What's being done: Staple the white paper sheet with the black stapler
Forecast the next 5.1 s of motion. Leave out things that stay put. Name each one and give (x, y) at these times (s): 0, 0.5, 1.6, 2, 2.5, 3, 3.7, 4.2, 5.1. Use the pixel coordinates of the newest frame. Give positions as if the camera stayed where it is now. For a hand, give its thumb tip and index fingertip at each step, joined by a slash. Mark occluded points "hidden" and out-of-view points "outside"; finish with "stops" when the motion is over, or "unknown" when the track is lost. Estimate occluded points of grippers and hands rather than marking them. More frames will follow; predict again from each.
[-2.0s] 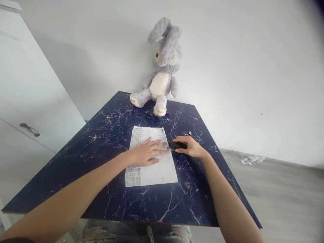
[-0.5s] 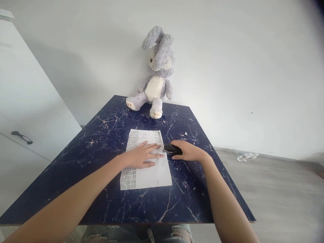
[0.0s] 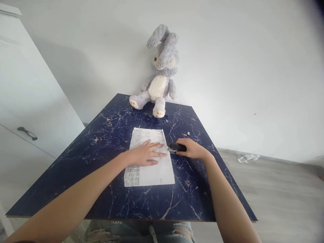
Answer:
black stapler: (177, 148) (145, 143) (124, 151) (124, 151) (124, 151) (124, 151) (163, 134) (152, 145) (153, 144)
white paper sheet: (149, 160) (149, 160) (173, 171) (127, 162) (127, 165) (154, 161) stops
left hand: (158, 163)/(167, 156) (132, 124)/(128, 135) (97, 115)/(98, 126) (88, 116)/(93, 127) (89, 118)/(94, 127) (134, 120)/(132, 129) (145, 137)/(148, 134) (144, 130)/(147, 132) (137, 122)/(143, 127)
right hand: (177, 153)/(179, 150) (147, 149)/(147, 144) (167, 135)/(170, 130) (124, 126)/(129, 120) (120, 138)/(114, 131) (151, 131)/(148, 129) (167, 136)/(167, 139) (157, 147)/(156, 144) (156, 147)/(154, 143)

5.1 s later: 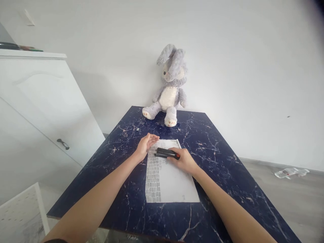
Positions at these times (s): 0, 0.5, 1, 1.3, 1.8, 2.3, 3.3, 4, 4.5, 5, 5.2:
black stapler: (167, 154) (168, 147) (168, 153) (169, 153) (170, 155) (170, 155) (170, 152) (170, 152) (170, 152) (170, 157) (171, 153)
left hand: (150, 133)/(157, 137) (159, 141)/(160, 141) (161, 147)/(160, 142) (165, 156)/(167, 152) (142, 133)/(142, 130) (141, 137)/(141, 132) (155, 142)/(157, 142) (163, 152)/(162, 152) (161, 152)/(162, 153) (164, 162)/(167, 151) (167, 154)/(166, 148)
right hand: (170, 157)/(168, 153) (174, 154)/(165, 149) (167, 160)/(167, 145) (171, 160)/(162, 155) (199, 140)/(197, 141) (200, 142)/(197, 140) (174, 155)/(170, 147) (174, 155)/(171, 147) (174, 154)/(170, 147) (172, 161)/(168, 153) (172, 156)/(170, 148)

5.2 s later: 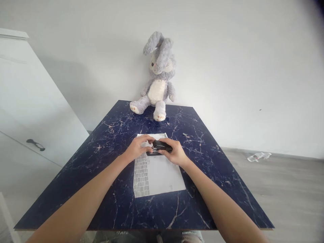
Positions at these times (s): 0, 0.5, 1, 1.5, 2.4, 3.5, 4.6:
black stapler: (160, 147) (182, 144) (180, 142) (168, 148) (165, 151) (151, 156) (110, 167)
white paper sheet: (156, 165) (154, 164) (150, 163) (150, 164) (150, 164) (150, 164) (150, 169)
left hand: (155, 148)/(155, 142) (156, 155)/(160, 148) (154, 160)/(165, 158) (159, 165)/(168, 158) (156, 166)/(164, 162) (128, 127)/(122, 139) (101, 126)/(102, 138)
right hand: (160, 150)/(158, 142) (182, 147)/(178, 141) (182, 145)/(179, 140) (170, 152)/(168, 147) (159, 146)/(159, 144) (162, 158)/(161, 157) (143, 136)/(145, 129)

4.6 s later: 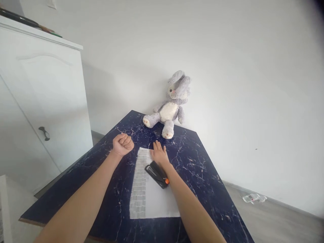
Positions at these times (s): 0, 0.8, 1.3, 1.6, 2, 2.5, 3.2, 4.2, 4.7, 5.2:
black stapler: (157, 174) (157, 174) (170, 169) (174, 165) (169, 167) (165, 166) (170, 162) (164, 166) (164, 166) (164, 163)
white paper sheet: (153, 184) (142, 182) (160, 180) stops
left hand: (124, 132)/(119, 143) (123, 131)/(118, 142) (154, 157)/(156, 159) (155, 158)/(158, 159) (153, 146)/(156, 148) (154, 144)/(156, 148) (148, 140)/(148, 141) (137, 141)/(141, 138) (135, 141)/(137, 141) (153, 147)/(154, 147)
right hand: (152, 149)/(154, 143) (146, 161)/(142, 155) (163, 178)/(164, 170) (171, 172)/(169, 166) (175, 170)/(170, 165) (166, 171)/(162, 162) (170, 165)/(171, 164) (189, 158)/(186, 155) (192, 163)/(187, 158) (165, 170)/(164, 156)

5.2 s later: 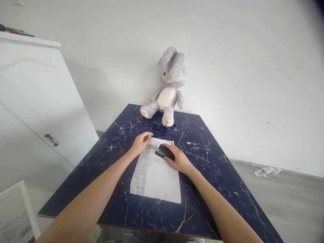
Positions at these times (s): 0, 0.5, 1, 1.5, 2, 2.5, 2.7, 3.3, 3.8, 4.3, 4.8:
black stapler: (165, 152) (167, 153) (168, 153) (167, 153) (171, 152) (170, 158) (181, 148) (180, 155) (178, 155) (172, 154) (174, 147)
left hand: (151, 138)/(153, 137) (159, 150)/(159, 149) (159, 152)/(159, 150) (159, 153)/(159, 151) (157, 152)/(159, 151) (166, 163)/(167, 150) (166, 154)/(168, 148) (169, 168)/(174, 155) (169, 168)/(171, 147) (150, 146)/(157, 143) (149, 142)/(155, 142)
right hand: (166, 158)/(163, 145) (169, 157)/(166, 147) (169, 157)/(166, 147) (169, 158)/(166, 147) (173, 156)/(171, 147) (169, 161)/(167, 153) (179, 151)/(179, 144) (178, 159)/(176, 152) (188, 142)/(182, 135) (166, 160)/(165, 147) (176, 152)/(178, 150)

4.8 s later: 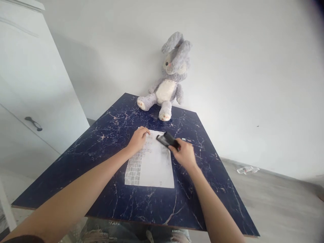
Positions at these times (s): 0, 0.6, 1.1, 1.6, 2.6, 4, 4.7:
black stapler: (169, 141) (191, 167) (177, 161) (177, 161) (164, 147) (159, 139) (160, 147)
white paper sheet: (151, 159) (189, 173) (175, 168) (136, 163) (163, 167) stops
left hand: (144, 134)/(150, 136) (142, 131)/(147, 135) (132, 128)/(136, 129) (116, 123)/(117, 120) (149, 145)/(153, 141) (154, 134)/(154, 135) (162, 152)/(162, 143)
right hand: (171, 146)/(173, 145) (198, 172)/(198, 168) (168, 139)/(170, 132) (134, 139)/(128, 133) (167, 151)/(166, 145) (170, 145)/(162, 140) (164, 154)/(161, 144)

